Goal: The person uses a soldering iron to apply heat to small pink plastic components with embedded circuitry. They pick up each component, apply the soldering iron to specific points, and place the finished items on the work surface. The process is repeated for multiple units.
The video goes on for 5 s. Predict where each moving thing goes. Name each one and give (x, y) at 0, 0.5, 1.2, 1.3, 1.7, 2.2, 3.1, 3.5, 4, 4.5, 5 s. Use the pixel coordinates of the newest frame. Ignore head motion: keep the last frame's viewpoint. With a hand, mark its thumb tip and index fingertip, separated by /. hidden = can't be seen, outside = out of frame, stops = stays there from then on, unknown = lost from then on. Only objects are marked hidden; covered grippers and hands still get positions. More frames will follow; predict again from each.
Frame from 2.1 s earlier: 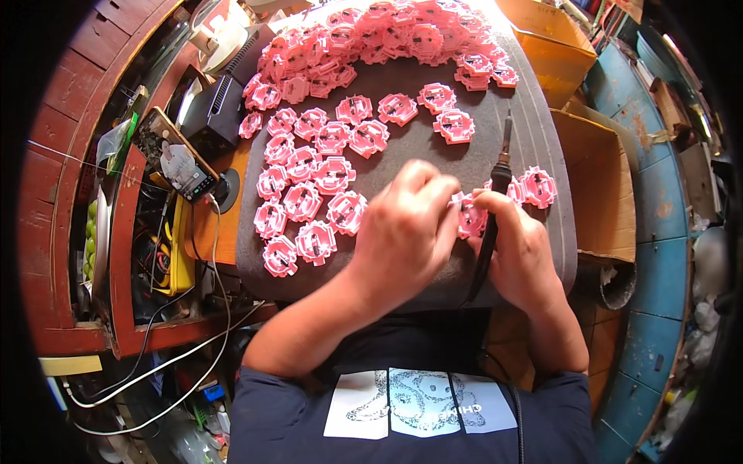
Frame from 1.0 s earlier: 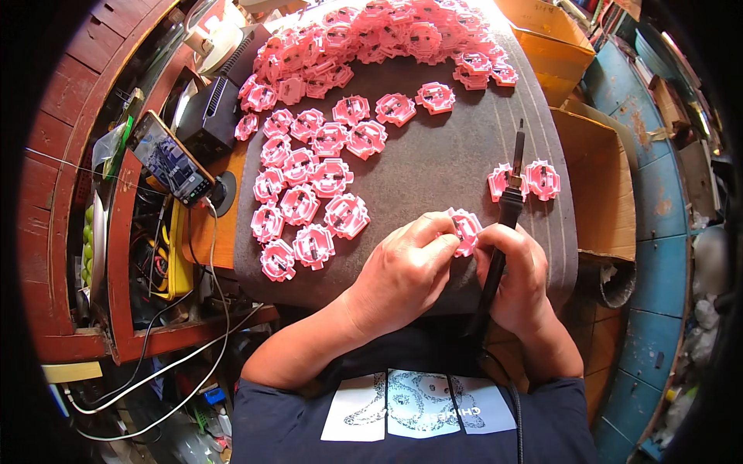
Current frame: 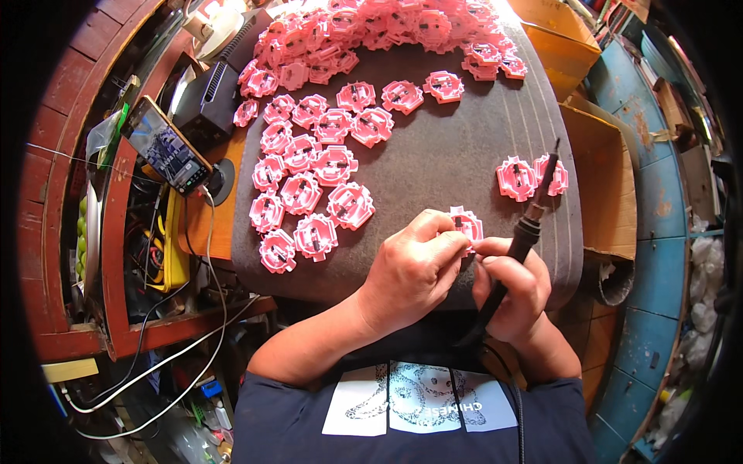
black soldering iron: (526, 232) (528, 232) (511, 295) (511, 295) (510, 295) (526, 249) (498, 194) (495, 192) (502, 173) (556, 167) (515, 193)
pink plastic component: (553, 175) (553, 175) (553, 175) (553, 175) (553, 175) (553, 175) (553, 175) (553, 175) (553, 175) (586, 182) hidden
pink plastic component: (517, 179) (517, 179) (517, 179) (517, 179) (517, 179) (517, 179) (517, 179) (517, 179) (517, 179) (542, 167) (545, 171)
pink plastic component: (464, 227) (463, 230) (464, 228) (465, 228) (464, 229) (464, 229) (464, 229) (464, 227) (468, 208) (508, 175) (510, 174)
pink plastic component: (443, 87) (443, 87) (443, 87) (443, 87) (443, 87) (443, 87) (443, 87) (443, 87) (443, 87) (468, 128) (461, 221)
left hand: (460, 254)/(468, 240) (460, 251)/(465, 243) (456, 250)/(462, 241) (456, 250)/(461, 242) (454, 251)/(461, 242) (455, 251)/(462, 242) (456, 251)/(464, 238) (460, 250)/(464, 236) (451, 162)/(450, 150) (461, 138)/(458, 132) (449, 249)/(452, 235)
right hand: (471, 272)/(485, 259) (480, 286)/(500, 261) (508, 327)/(507, 307) (508, 329)/(508, 308) (507, 336)/(508, 306) (504, 285)/(524, 259) (464, 256)/(467, 219) (470, 249)/(468, 217) (491, 227)/(475, 191) (505, 209)/(523, 175) (476, 244)/(479, 214)

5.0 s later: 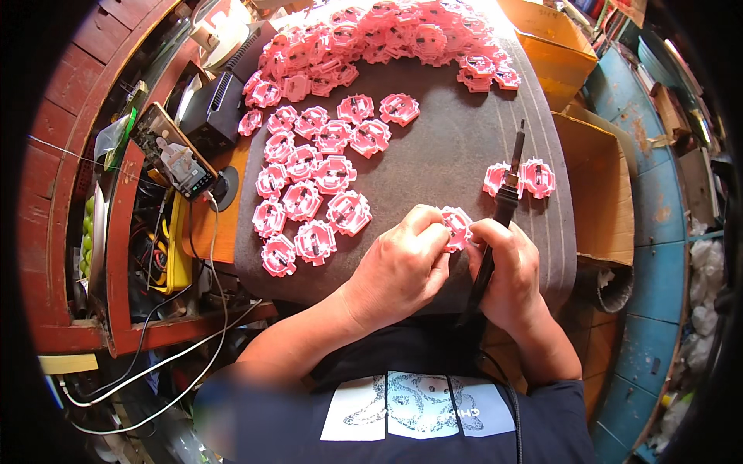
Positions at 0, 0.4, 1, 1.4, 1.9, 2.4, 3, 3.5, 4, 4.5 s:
black soldering iron: (506, 200) (500, 207) (521, 238) (495, 234) (500, 277) (500, 295) (499, 295) (503, 294) (514, 226) (476, 198)
right hand: (469, 250)/(471, 220) (465, 257)/(467, 234) (463, 276)/(474, 260) (453, 278)/(458, 256) (498, 317)/(504, 286) (502, 321)/(503, 306) (502, 324)/(502, 304) (505, 326)/(508, 302) (486, 272)/(487, 248) (455, 260)/(454, 226)

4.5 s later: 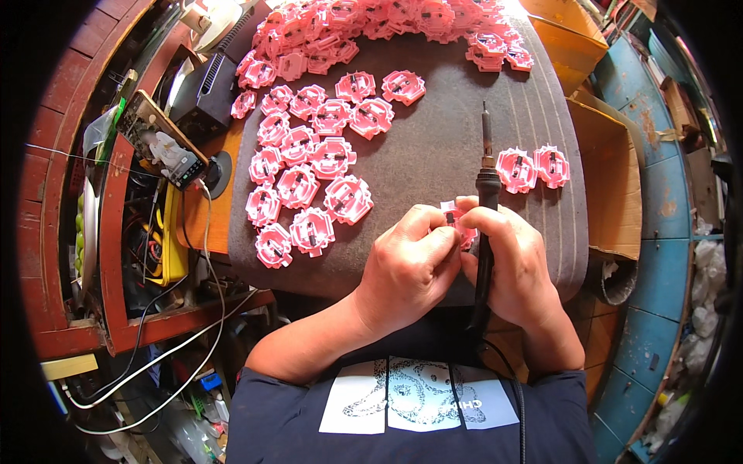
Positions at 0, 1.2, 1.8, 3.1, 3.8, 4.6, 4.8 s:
black soldering iron: (488, 186) (538, 177) (500, 198) (520, 239) (517, 241) (497, 293) (497, 292)
pink plastic component: (460, 224) (484, 199) stops
pink plastic component: (347, 200) (389, 211) (443, 242) (441, 230) stops
left hand: (456, 247)/(461, 235) (394, 237)/(398, 223) (436, 271)/(439, 259) (441, 257)/(449, 240) (439, 256)/(445, 239) stops
right hand: (463, 252)/(463, 216) (491, 224)/(503, 193) (467, 252)/(469, 232) (456, 277)/(468, 264) (468, 312)/(491, 267) (502, 318)/(506, 303) (501, 317)/(505, 301)

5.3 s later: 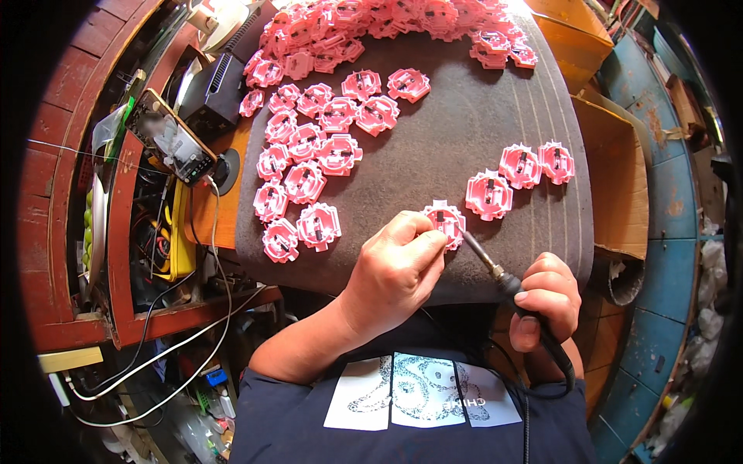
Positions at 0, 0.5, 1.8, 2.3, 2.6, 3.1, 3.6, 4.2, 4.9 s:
black soldering iron: (510, 285) (518, 250) (469, 182) (494, 165) (533, 154) (495, 180) (487, 177) (485, 187) (492, 218)
pink plastic component: (489, 195) (489, 195) (489, 195) (506, 180) (521, 161) stops
pink plastic component: (445, 223) hidden (441, 226) (457, 204) (488, 185) stops
pink plastic component: (318, 225) (318, 225) (318, 225) (321, 221) (339, 223) (432, 224) (436, 220) stops
right hand: (513, 315)/(520, 293) (501, 293)/(523, 265) (469, 247)/(443, 210) (489, 225)/(469, 190) (499, 210)/(501, 174) (464, 237)/(466, 208) (466, 231)/(459, 208) (452, 243)/(455, 220) (453, 263)/(448, 244)

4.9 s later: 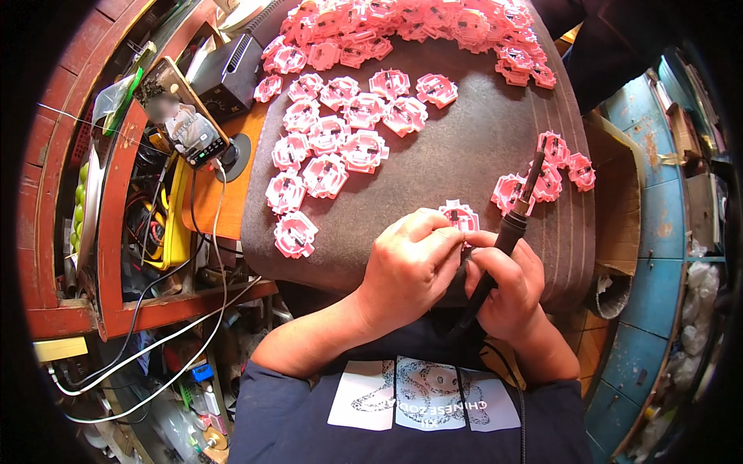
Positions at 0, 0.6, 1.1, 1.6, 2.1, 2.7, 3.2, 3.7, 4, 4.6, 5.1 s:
black soldering iron: (512, 227) (531, 240) (514, 285) (513, 286) (511, 285) (514, 283) (521, 220) (509, 199) (496, 194) stops
right hand: (468, 268)/(472, 249) (524, 313)/(533, 257) (525, 325)/(518, 298) (523, 323)/(516, 299) (520, 321)/(514, 298) (522, 322)/(519, 297) (497, 261)/(498, 237) (468, 254)/(480, 217) (463, 249)/(470, 215) (464, 246)/(472, 217) (466, 240)/(471, 211)

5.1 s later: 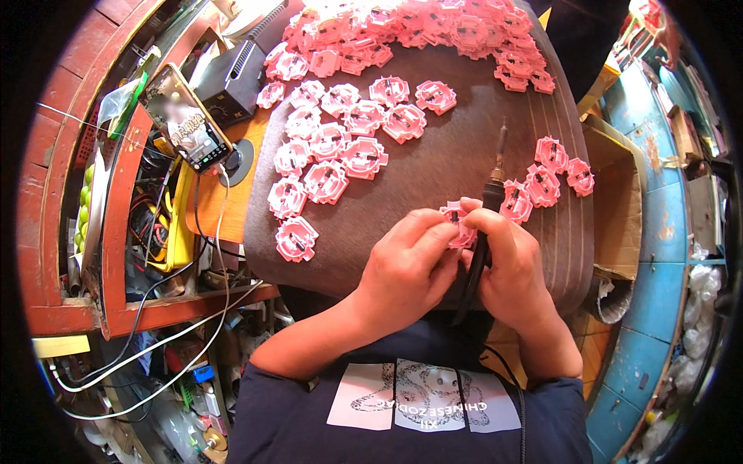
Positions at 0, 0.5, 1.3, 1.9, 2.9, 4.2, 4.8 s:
black soldering iron: (493, 194) (545, 184) (526, 222) (496, 226) (507, 238) (506, 289) (501, 291)
pink plastic component: (542, 187) (564, 179) stops
pink plastic component: (514, 202) (548, 198) (539, 197) stops
pink plastic component: (459, 225) (499, 192) stops
pink plastic component: (363, 158) (402, 180) (440, 231) (446, 234) stops
left hand: (448, 248)/(454, 228) (412, 219)/(420, 188) (427, 265)/(446, 227) (438, 261)/(453, 235) (447, 251)/(450, 240) (439, 250)/(447, 242) (439, 251)/(446, 242)
right hand: (464, 246)/(469, 216) (501, 223)/(515, 190) (467, 266)/(491, 242) (458, 260)/(463, 248) (454, 271)/(465, 257) (509, 325)/(511, 296) (502, 325)/(504, 300)

